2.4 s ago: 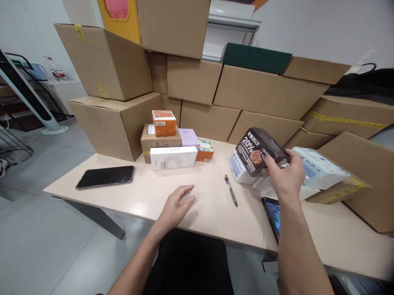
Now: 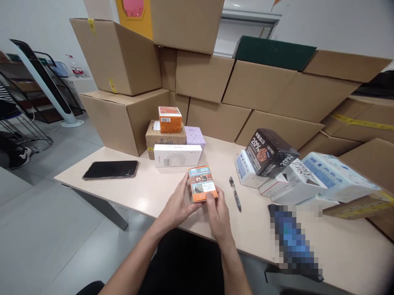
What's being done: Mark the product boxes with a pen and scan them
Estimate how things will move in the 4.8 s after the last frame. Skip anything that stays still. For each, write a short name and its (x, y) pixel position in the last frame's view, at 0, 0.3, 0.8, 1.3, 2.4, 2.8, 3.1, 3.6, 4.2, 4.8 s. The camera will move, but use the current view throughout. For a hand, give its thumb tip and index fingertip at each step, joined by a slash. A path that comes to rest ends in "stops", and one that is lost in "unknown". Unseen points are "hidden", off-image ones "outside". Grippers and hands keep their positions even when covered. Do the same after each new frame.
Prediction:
black pen: (235, 193) (235, 193) (235, 193) (235, 193) (235, 193) (235, 193) (237, 185) (243, 187) (232, 171) (228, 170)
left hand: (202, 204)/(191, 172) (200, 202)/(197, 177) (197, 202)/(195, 177) (203, 209)/(189, 174) (204, 214)/(191, 173) (198, 204)/(191, 174) (197, 204)/(196, 179) (204, 202)/(206, 191) (206, 202)/(210, 192) (206, 202)/(209, 193)
right hand: (210, 193)/(209, 187) (210, 196)/(219, 185) (196, 195)/(210, 186) (217, 194)/(217, 191) (221, 195)/(221, 188) (216, 196)/(211, 199) (236, 192)/(238, 196) (237, 183)/(240, 189) (217, 170)/(215, 173) (213, 171)/(212, 175)

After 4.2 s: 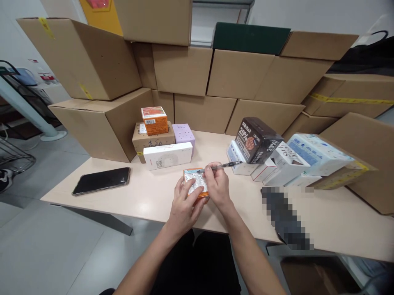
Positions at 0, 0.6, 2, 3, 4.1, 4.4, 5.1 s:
black handheld scanner: (285, 217) (285, 217) (285, 217) (272, 210) (205, 193) stops
black pen: (219, 167) (217, 168) (223, 175) (214, 176) stops
small orange and white picture box: (196, 182) (194, 182) (196, 183) (198, 184) (190, 193) stops
left hand: (202, 199)/(203, 188) (202, 198)/(203, 189) (200, 195)/(198, 186) (198, 198)/(194, 186) (192, 199)/(191, 182) stops
right hand: (207, 166)/(207, 169) (204, 168)/(203, 172) (222, 183)/(224, 181) (265, 216)/(286, 210) (200, 209)/(220, 189) stops

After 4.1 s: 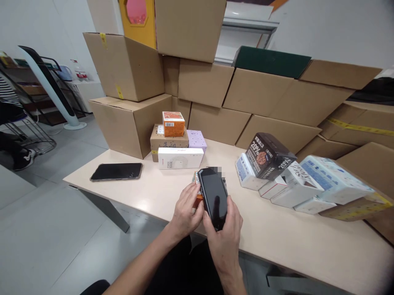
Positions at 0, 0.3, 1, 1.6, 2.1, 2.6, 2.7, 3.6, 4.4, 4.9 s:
black handheld scanner: (214, 197) (215, 197) (214, 196) (227, 201) (238, 206) (261, 226) (262, 226) (268, 226) stops
small orange and white picture box: (199, 195) (199, 195) (199, 194) (199, 194) (207, 189) (207, 188) (206, 188) (226, 165) (234, 164) (234, 164)
white power bank box: (180, 158) (180, 158) (180, 158) (180, 158) (180, 158) (180, 158) (180, 158) (180, 158) (179, 158) (193, 167)
left hand: (199, 201)/(202, 184) (199, 201)/(202, 184) (199, 201)/(202, 184) (199, 201)/(201, 184) (200, 202)/(203, 184) (201, 202)/(202, 184) (201, 203)/(201, 183) (194, 197)/(195, 183) (192, 195)/(194, 184) (179, 191)/(179, 183)

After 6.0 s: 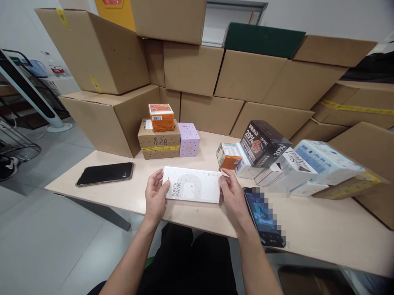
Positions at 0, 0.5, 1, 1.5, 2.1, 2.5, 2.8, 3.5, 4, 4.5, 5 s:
black pen: (220, 189) (220, 189) (220, 189) (220, 189) (220, 189) (220, 189) (222, 185) (235, 178) (224, 178) (223, 176) (235, 179)
white power bank box: (192, 185) (193, 184) (192, 186) (188, 180) (196, 173) (193, 182) (194, 183) (191, 180) stops
left hand: (169, 180)/(162, 171) (167, 181)/(164, 173) (155, 180)/(164, 171) (152, 179)/(162, 169) (166, 181)/(165, 172) (172, 186)/(175, 177) (172, 188)/(177, 179) (206, 200)/(211, 192) (207, 198)/(211, 192) (206, 198)/(211, 192) (201, 196)/(210, 189)
right hand: (221, 178)/(220, 170) (221, 179)/(218, 170) (228, 178)/(218, 173) (213, 188)/(214, 171) unknown

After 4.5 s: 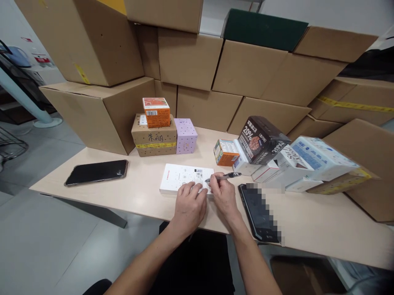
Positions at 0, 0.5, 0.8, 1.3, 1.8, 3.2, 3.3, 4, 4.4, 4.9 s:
black handheld scanner: (260, 213) (260, 213) (260, 213) (255, 210) (234, 196) (211, 188) (211, 188) (211, 188) (213, 189) (269, 209)
black pen: (223, 177) (234, 178) (226, 180) stops
left hand: (203, 196)/(208, 190) (198, 194)/(207, 187) (200, 198)/(207, 194) (203, 200)/(210, 197) (207, 204)/(212, 189) (202, 195)/(200, 178) (202, 195)/(200, 178) (202, 194)/(201, 177) (200, 194)/(198, 178) (192, 196)/(197, 187)
right hand: (212, 176)/(210, 182) (228, 175)/(227, 176) (222, 181)/(226, 180) (243, 217)/(269, 207) (226, 206)/(250, 192) (205, 200)/(223, 184) (205, 200)/(223, 185) (205, 200)/(224, 184) (207, 200)/(227, 185) (262, 214)/(282, 205)

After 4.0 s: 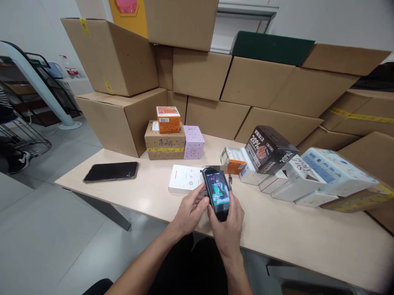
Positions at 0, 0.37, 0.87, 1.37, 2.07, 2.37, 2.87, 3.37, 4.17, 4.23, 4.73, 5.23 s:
black handheld scanner: (217, 193) (219, 193) (277, 219) (280, 224) stops
white power bank box: (188, 179) (188, 179) (188, 179) (194, 182) (199, 188) (243, 159) (244, 146) stops
purple patterned box: (194, 142) (194, 142) (194, 142) (194, 142) (194, 142) (194, 142) (194, 142) (192, 142) (207, 172) (205, 178) (204, 188) (207, 185)
left hand: (208, 198)/(207, 182) (206, 198)/(205, 183) (198, 199)/(203, 191) (175, 179)/(170, 179) (176, 180)/(176, 169) (187, 187)/(187, 173) (189, 190)/(190, 178) (189, 191)/(191, 179) (179, 185)/(176, 169) (178, 185)/(175, 168) (174, 183)/(180, 177) (178, 183)/(185, 172)
right hand: (210, 205)/(230, 190) (213, 205)/(233, 192) (269, 225)/(292, 217) (257, 214)/(264, 209) (220, 202)/(223, 195) (241, 179)/(254, 180) (240, 160)/(254, 160) (189, 151)/(190, 141) (214, 181)/(217, 166) (217, 188)/(221, 169) (228, 180)/(222, 174) (232, 188)/(222, 174)

